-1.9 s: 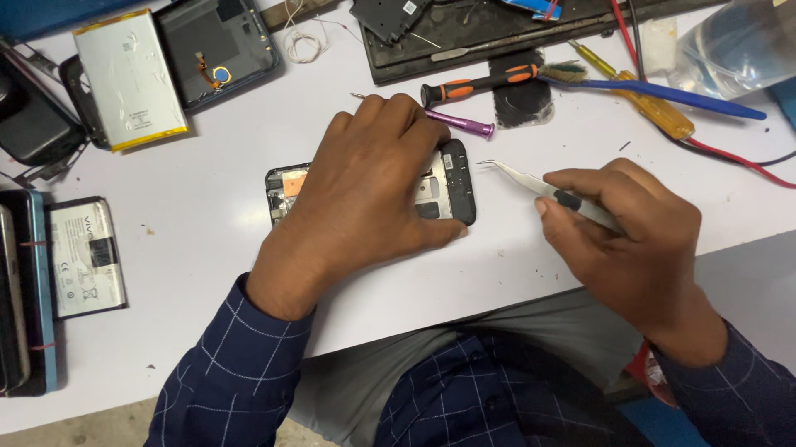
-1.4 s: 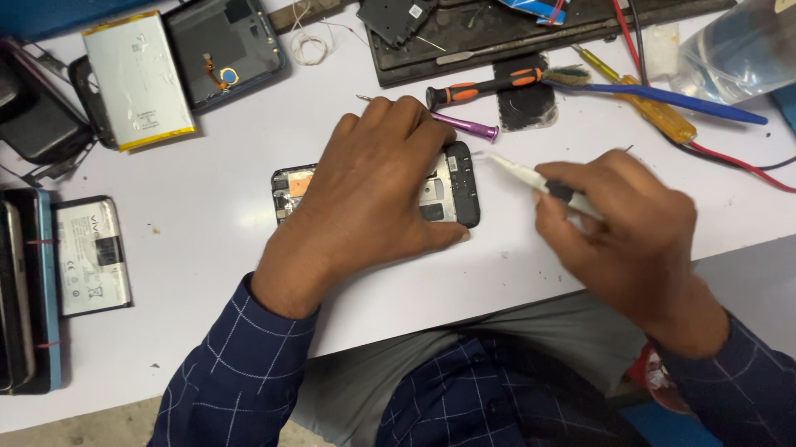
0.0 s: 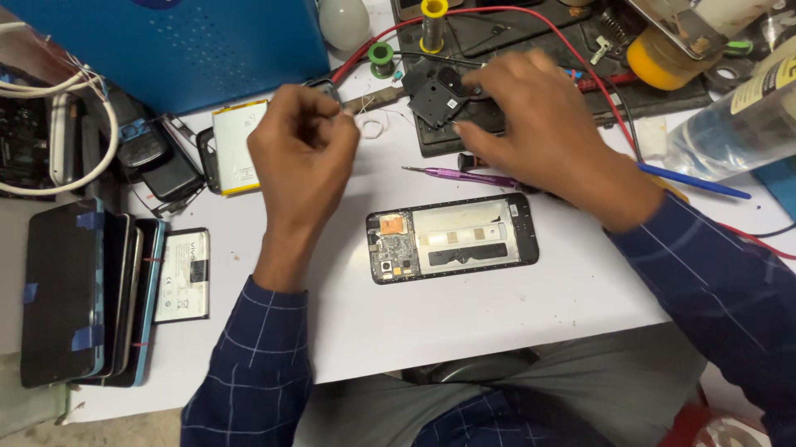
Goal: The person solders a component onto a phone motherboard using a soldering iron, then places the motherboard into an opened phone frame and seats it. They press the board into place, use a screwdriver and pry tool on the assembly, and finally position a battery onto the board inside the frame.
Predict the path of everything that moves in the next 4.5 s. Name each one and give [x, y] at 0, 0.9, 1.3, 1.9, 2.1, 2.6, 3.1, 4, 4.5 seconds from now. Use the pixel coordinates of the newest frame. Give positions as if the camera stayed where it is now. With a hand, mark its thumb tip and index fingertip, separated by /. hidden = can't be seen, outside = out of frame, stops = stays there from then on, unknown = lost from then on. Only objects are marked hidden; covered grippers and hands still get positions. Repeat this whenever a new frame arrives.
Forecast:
black motherboard cover with camera lenses: [437, 92] [432, 90] [407, 118] [362, 150] [357, 151] [326, 208] [313, 238] [305, 255] [305, 255]
left hand: [347, 114]/[337, 114] [358, 125]/[347, 116] [408, 138]/[404, 145] [364, 109]/[373, 123] [351, 106]/[366, 121] [335, 158]/[338, 181] [329, 201]/[321, 209] [255, 121]/[198, 117] [277, 143]/[198, 131]
right hand: [461, 134]/[468, 84] [439, 119]/[455, 52] [424, 160]/[453, 86] [493, 164]/[497, 127] [514, 149]/[520, 125] [584, 104]/[591, 95] [593, 106]/[597, 99] [582, 116]/[588, 103] [576, 119]/[584, 108]

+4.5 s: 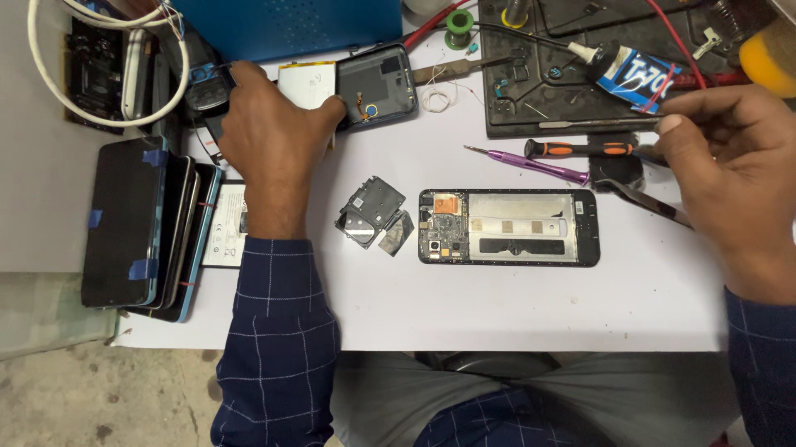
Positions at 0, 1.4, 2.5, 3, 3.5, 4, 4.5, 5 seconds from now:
silver battery with yellow edges: [307, 102] [467, 141] [521, 138] [521, 155] [517, 146] [540, 181] [538, 227] [537, 229]
left hand: [336, 105]/[261, 83] [443, 206]/[477, 89] [479, 150]/[455, 151] [489, 176]/[465, 153] [485, 147]/[468, 143] [447, 168]/[454, 138] [444, 193]/[445, 182] [456, 206]/[444, 189]
right hand: [668, 117]/[679, 106] [481, 228]/[503, 115] [527, 204]/[580, 119] [536, 215]/[557, 143] [541, 194]/[570, 129] [564, 232]/[590, 129] [583, 272]/[573, 174] [583, 275]/[574, 178]

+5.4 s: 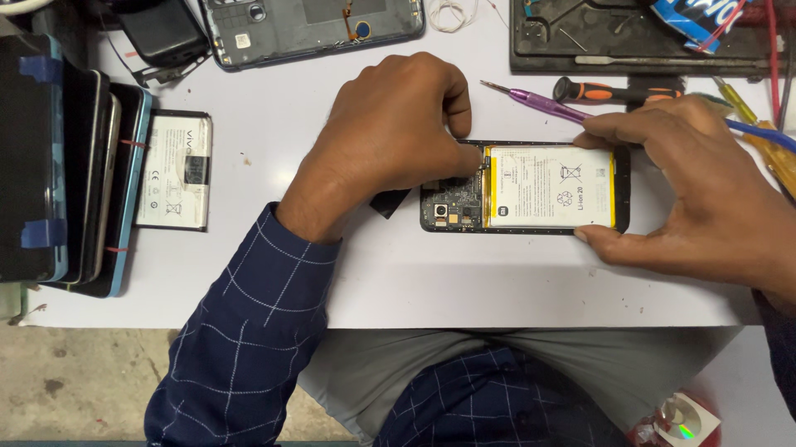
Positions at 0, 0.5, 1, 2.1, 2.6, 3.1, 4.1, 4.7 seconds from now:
silver battery with yellow edges: [549, 187] [547, 187] [545, 187] [545, 189] [531, 186] stops
left hand: [464, 164]/[445, 139] [463, 168]/[451, 142] [460, 167]/[451, 143] [461, 165]/[451, 143] [462, 157]/[454, 141] [458, 153]/[455, 140] [451, 147]/[455, 139] [453, 149]/[453, 139]
right hand: [592, 240]/[598, 128] [593, 237]/[594, 131] [584, 239]/[579, 158] [585, 219]/[552, 189] [540, 198]/[493, 168] [532, 193]/[494, 166] [538, 198]/[489, 164] [543, 197]/[487, 166]

